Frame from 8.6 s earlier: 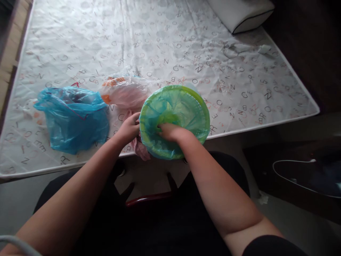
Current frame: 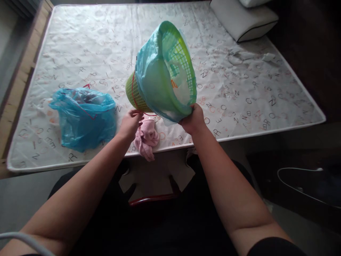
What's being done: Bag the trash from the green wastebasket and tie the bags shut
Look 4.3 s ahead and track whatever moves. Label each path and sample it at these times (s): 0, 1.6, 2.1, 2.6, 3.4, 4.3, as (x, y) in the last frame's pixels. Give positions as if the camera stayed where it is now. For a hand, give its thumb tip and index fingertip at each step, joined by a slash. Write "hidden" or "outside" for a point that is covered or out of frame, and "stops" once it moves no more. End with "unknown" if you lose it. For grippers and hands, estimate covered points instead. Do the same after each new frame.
green plastic wastebasket: (163, 75) (170, 90) (168, 90) (164, 95) (158, 98) (159, 102)
blue bag with red drawstring: (163, 75) (170, 91) (168, 92) (165, 95) (159, 98) (160, 102)
white and orange plastic bag: (180, 83) (170, 97) (168, 97) (165, 100) (162, 102) (161, 106)
left hand: (144, 113)/(140, 112) (151, 111)/(152, 106) (154, 120)/(155, 104) (149, 112)/(151, 114) (145, 118)/(144, 121) (146, 122)/(145, 125)
right hand: (187, 100)/(181, 101) (186, 107)/(187, 103) (186, 104)/(189, 103) (196, 95)/(194, 94) (186, 98)/(185, 99) (181, 109)/(183, 106)

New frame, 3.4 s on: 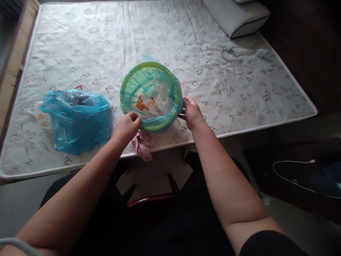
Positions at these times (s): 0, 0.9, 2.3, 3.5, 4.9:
green plastic wastebasket: (152, 97) (153, 101) (156, 97) (162, 108) (162, 108)
blue bag with red drawstring: (153, 97) (154, 101) (158, 97) (153, 96) (164, 108)
white and orange plastic bag: (156, 101) (156, 105) (158, 102) (159, 112) (159, 112)
left hand: (140, 118)/(139, 121) (141, 122)/(140, 126) (138, 115)/(137, 117) (113, 95)/(118, 95) (123, 99)/(127, 94)
right hand: (180, 96)/(179, 98) (175, 107)/(178, 105) (191, 88)/(189, 93) (198, 83)/(194, 75) (214, 71)/(205, 76)

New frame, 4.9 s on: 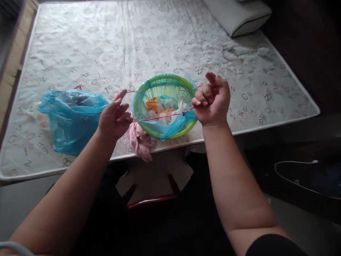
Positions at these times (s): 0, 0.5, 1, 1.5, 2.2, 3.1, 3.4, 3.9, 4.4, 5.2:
blue bag with red drawstring: (165, 108) (161, 111) (155, 111) (162, 116) (165, 132) (163, 127) (165, 130) (161, 115) (159, 102) (169, 124)
white and orange plastic bag: (163, 112) (163, 112) (163, 112) (163, 112) (158, 126) (155, 124) (155, 124) hidden hidden hidden
left hand: (123, 99)/(127, 93) (95, 88)/(88, 79) (96, 90)/(63, 66) (102, 98)/(66, 77) (138, 103)/(138, 102) (151, 115)/(148, 111) (152, 109)/(146, 107) (135, 92)/(126, 82) (118, 82)/(110, 86) (171, 127)/(165, 124)
right hand: (217, 70)/(207, 75) (214, 72)/(209, 73) (188, 75)/(185, 87) (218, 57)/(203, 66) (145, 101)/(139, 87) (167, 81)/(169, 81) (169, 75)/(171, 70) (166, 49)/(167, 46) (181, 51)/(169, 51) (129, 93)/(146, 110)

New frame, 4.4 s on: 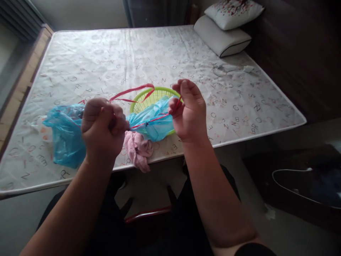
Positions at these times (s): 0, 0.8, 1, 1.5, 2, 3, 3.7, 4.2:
blue bag with red drawstring: (153, 120) (162, 139) (156, 132) (159, 127) (157, 121) (158, 127) (155, 120) (158, 121)
left hand: (119, 106)/(112, 110) (165, 140)/(160, 137) (158, 130)/(156, 134) (147, 116)/(150, 118) (137, 107)/(138, 113) (146, 121)/(152, 125) (161, 142)/(166, 145) (150, 135)/(154, 136)
right hand: (169, 83)/(161, 79) (128, 119)/(141, 129) (144, 111)/(143, 116) (158, 115)/(158, 115) (155, 117)/(156, 116) (150, 111)/(148, 119) (161, 108)/(165, 105) (168, 97)/(170, 101)

